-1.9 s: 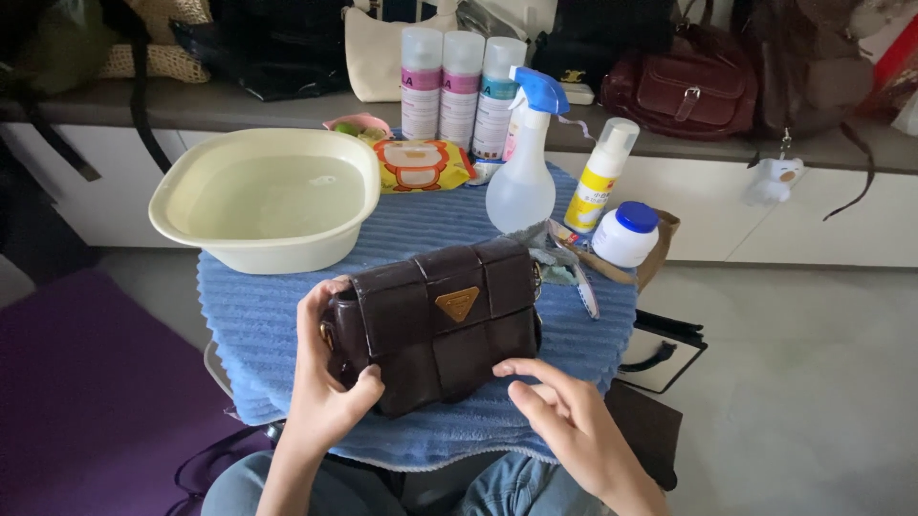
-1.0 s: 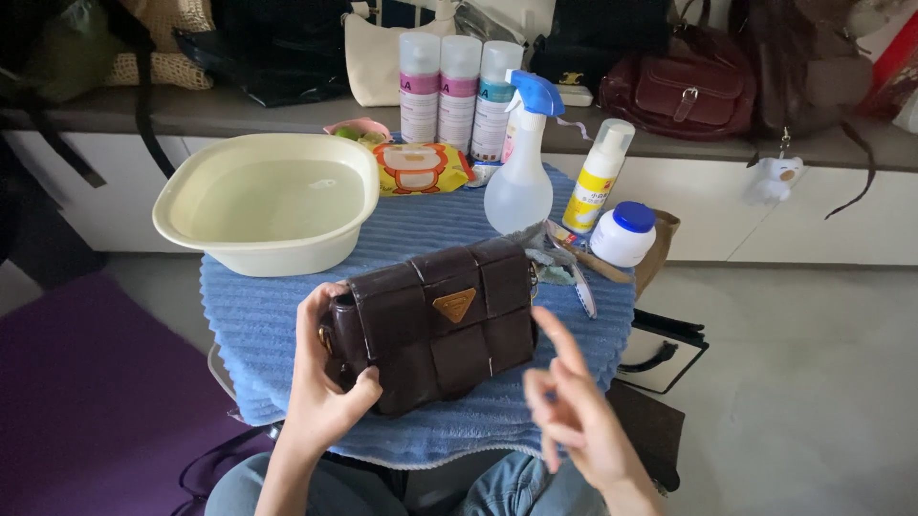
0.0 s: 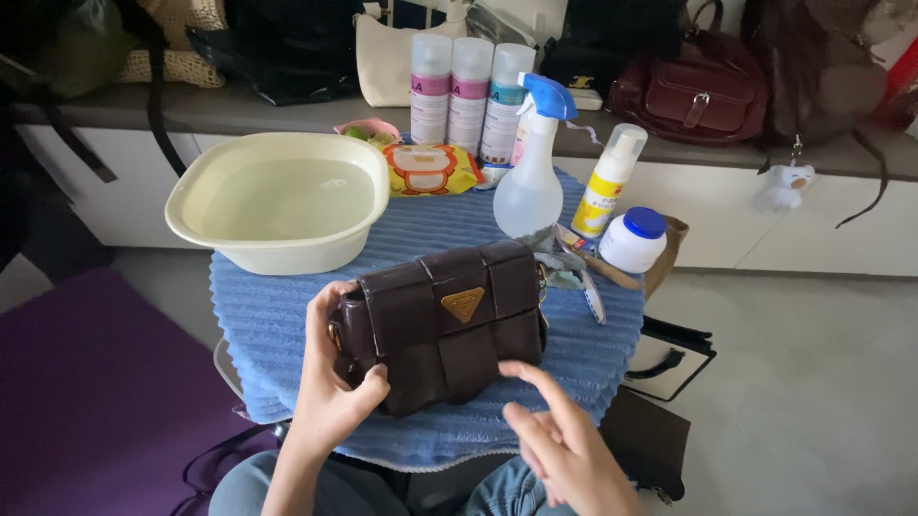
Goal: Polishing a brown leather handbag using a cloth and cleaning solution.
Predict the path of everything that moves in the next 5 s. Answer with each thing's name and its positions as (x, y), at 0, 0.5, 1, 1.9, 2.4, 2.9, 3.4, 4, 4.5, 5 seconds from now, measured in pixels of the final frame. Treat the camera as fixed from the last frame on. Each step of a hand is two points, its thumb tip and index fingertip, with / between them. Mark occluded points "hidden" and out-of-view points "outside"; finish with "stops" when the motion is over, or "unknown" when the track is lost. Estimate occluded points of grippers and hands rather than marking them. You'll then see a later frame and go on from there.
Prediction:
left hand: (381, 367)/(354, 290) (372, 342)/(351, 282) (368, 339)/(350, 283) (366, 331)/(350, 282) (368, 330)/(349, 281) (370, 337)/(350, 280) stops
right hand: (510, 399)/(501, 363) (446, 424)/(485, 330) (493, 372)/(503, 306) (375, 503)/(372, 379) (441, 441)/(431, 376) (407, 412)/(422, 340) (471, 411)/(455, 355) (408, 440)/(403, 362) (460, 380)/(474, 322) (476, 377)/(493, 366)

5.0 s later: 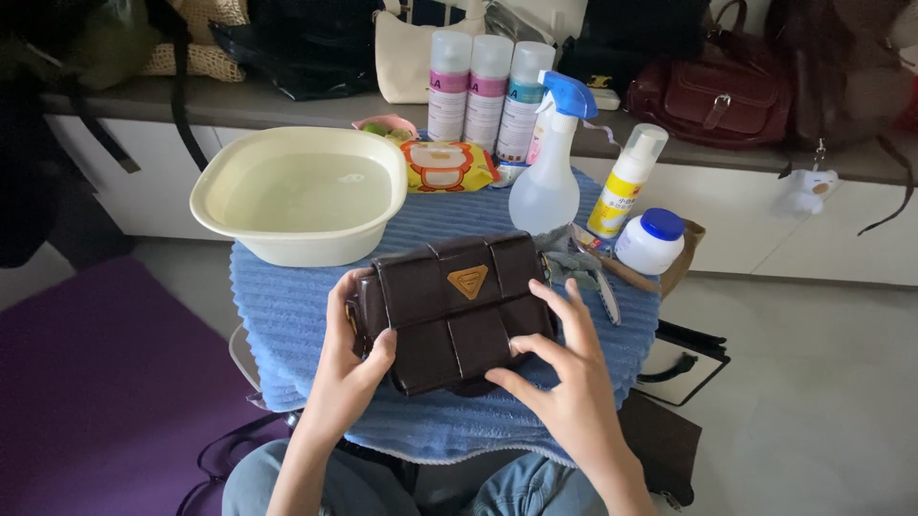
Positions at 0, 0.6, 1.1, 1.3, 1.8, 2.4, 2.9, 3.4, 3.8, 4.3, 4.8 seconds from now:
left hand: (390, 329)/(372, 275) (391, 327)/(373, 275) (391, 329)/(372, 276) (391, 328)/(374, 275) (390, 330)/(373, 277) (391, 333)/(372, 277) (392, 334)/(374, 277) (393, 337)/(373, 277) (389, 336)/(370, 277) (405, 365)/(371, 305) (427, 397)/(370, 353)
right hand: (494, 371)/(511, 362) (535, 377)/(539, 310) (526, 395)/(526, 329) (553, 364)/(553, 308) (513, 374)/(503, 343) (548, 380)/(541, 368) (547, 364)/(563, 296) (448, 460)/(486, 342) (430, 447)/(420, 352) (537, 337)/(587, 284) (385, 429)/(391, 312)

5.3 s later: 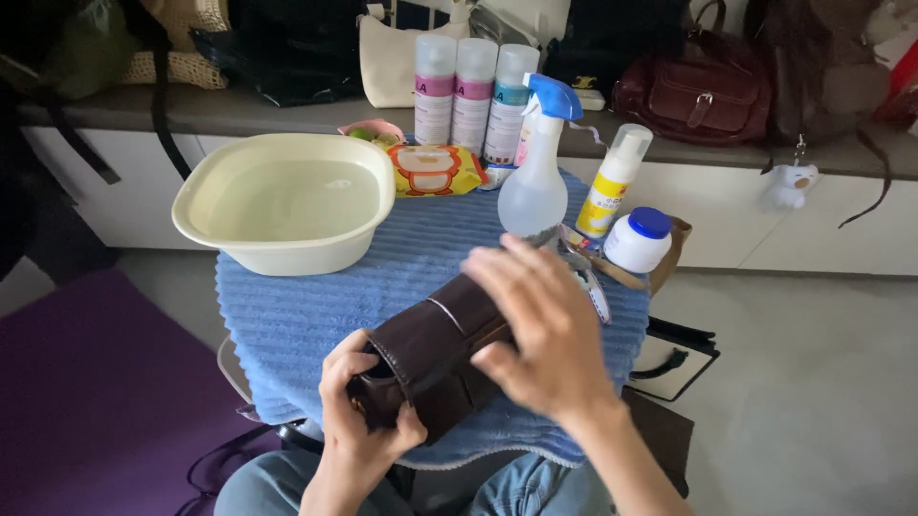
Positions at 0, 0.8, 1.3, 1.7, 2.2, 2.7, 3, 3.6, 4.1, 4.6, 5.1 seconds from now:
dark brown woven leather handbag: (449, 348) (445, 349) (446, 345) (451, 344) (460, 344) (463, 339) (471, 341) (480, 322) (459, 324) (475, 315) (488, 316)
left hand: (412, 401)/(367, 362) (412, 400)/(370, 362) (409, 400)/(365, 358) (411, 401)/(366, 361) (418, 413)/(365, 389) (400, 381)/(363, 317) (378, 375)/(349, 315) (464, 245)/(471, 199) (472, 366)/(441, 270) (507, 377)/(435, 296) (485, 392)/(451, 313)
right hand: (474, 351)/(466, 263) (439, 357)/(451, 317) (479, 351)/(470, 274) (500, 316)/(484, 251) (370, 382)/(425, 344) (550, 276)/(530, 246) (521, 336)/(544, 275) (453, 400)/(506, 358) (481, 331)/(483, 263) (497, 300)/(469, 273) (527, 318)/(489, 284)

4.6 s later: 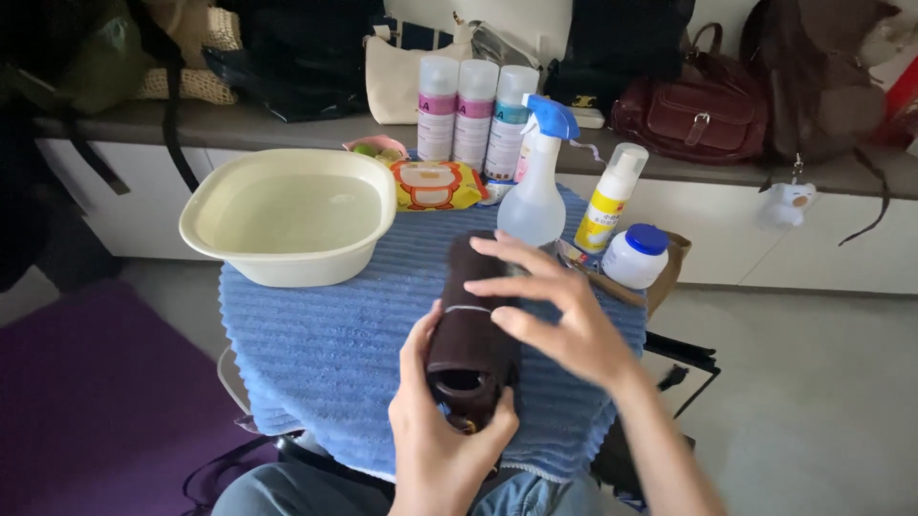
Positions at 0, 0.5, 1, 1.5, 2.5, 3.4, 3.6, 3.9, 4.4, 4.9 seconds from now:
dark brown woven leather handbag: (473, 330) (486, 331) (491, 333) (491, 334) (431, 332) (412, 327) (414, 323) (412, 325) (406, 330) (434, 313)
left hand: (504, 392)/(435, 311) (483, 407)/(449, 328) (481, 414)/(480, 331) (478, 415)/(491, 343) (411, 370)/(376, 311) (382, 352)/(349, 308) (377, 349)/(345, 308) (379, 350)/(349, 301) (382, 361)/(359, 302) (405, 376)/(387, 313)
right hand: (495, 315)/(468, 289) (524, 333)/(487, 300) (516, 320)/(489, 304) (496, 314)/(485, 306) (454, 305)/(486, 337) (456, 367)/(438, 312) (434, 432)/(407, 352) (466, 362)/(467, 283) (430, 270)/(449, 215) (410, 364)/(426, 278)

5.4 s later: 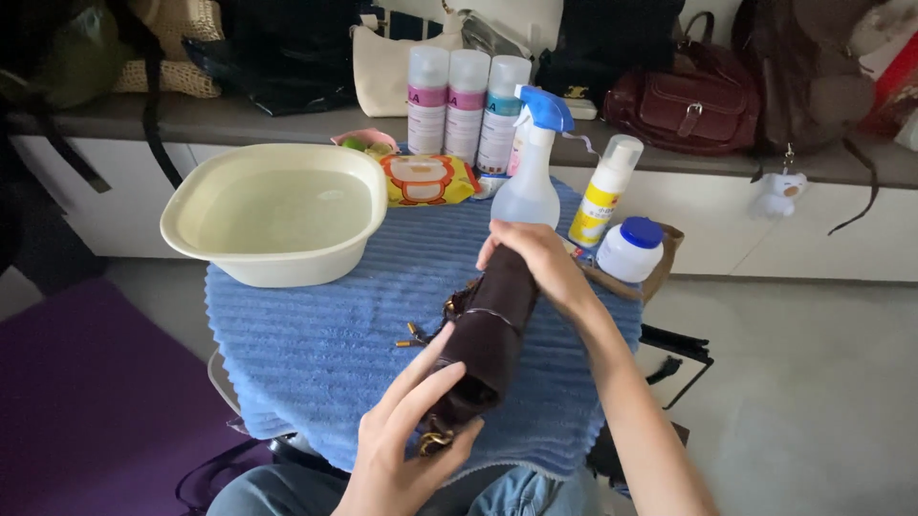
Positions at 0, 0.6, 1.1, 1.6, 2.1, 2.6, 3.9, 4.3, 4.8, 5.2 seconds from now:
dark brown woven leather handbag: (486, 333) (482, 364) (431, 370) (453, 354) (457, 352) (439, 350) (443, 357) (432, 355) stops
left hand: (476, 419)/(463, 368) (458, 438)/(483, 389) (463, 417)/(476, 406) (499, 404)/(521, 389) (442, 423)/(481, 385) (391, 420)/(431, 373) (398, 434)/(430, 380) (387, 433)/(426, 384) (398, 415)/(418, 373) (392, 425)/(353, 405)
right hand: (492, 220)/(480, 268) (527, 336)/(550, 267) (438, 348)/(440, 280) (499, 316)/(480, 268) (531, 314)/(518, 290) (502, 380)/(518, 317) (481, 464)/(489, 384) (478, 370)/(456, 323) (497, 441)/(459, 414) (401, 427)/(358, 370)

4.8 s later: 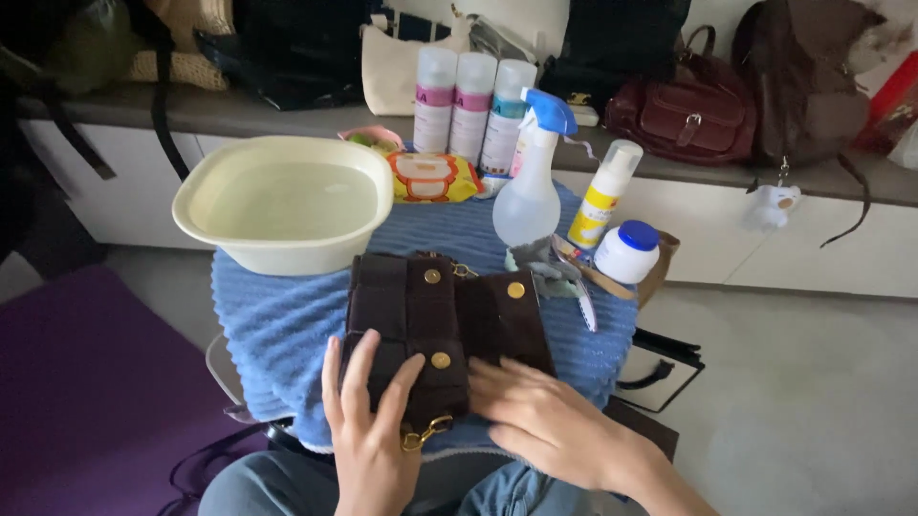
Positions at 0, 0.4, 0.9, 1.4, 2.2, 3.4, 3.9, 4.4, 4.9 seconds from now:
left hand: (396, 399)/(418, 359) (390, 409)/(355, 387) (383, 427)/(362, 387) (377, 435)/(367, 389) (397, 406)/(361, 404) (380, 434)/(365, 396) (378, 441)/(369, 400) stops
right hand: (491, 426)/(455, 401) (401, 407)/(361, 353) (382, 375)/(375, 318) (382, 331)/(347, 310) (377, 442)/(349, 366) (430, 436)/(426, 372) (398, 346)/(419, 294) (577, 377)/(587, 341) (461, 381)/(449, 332)

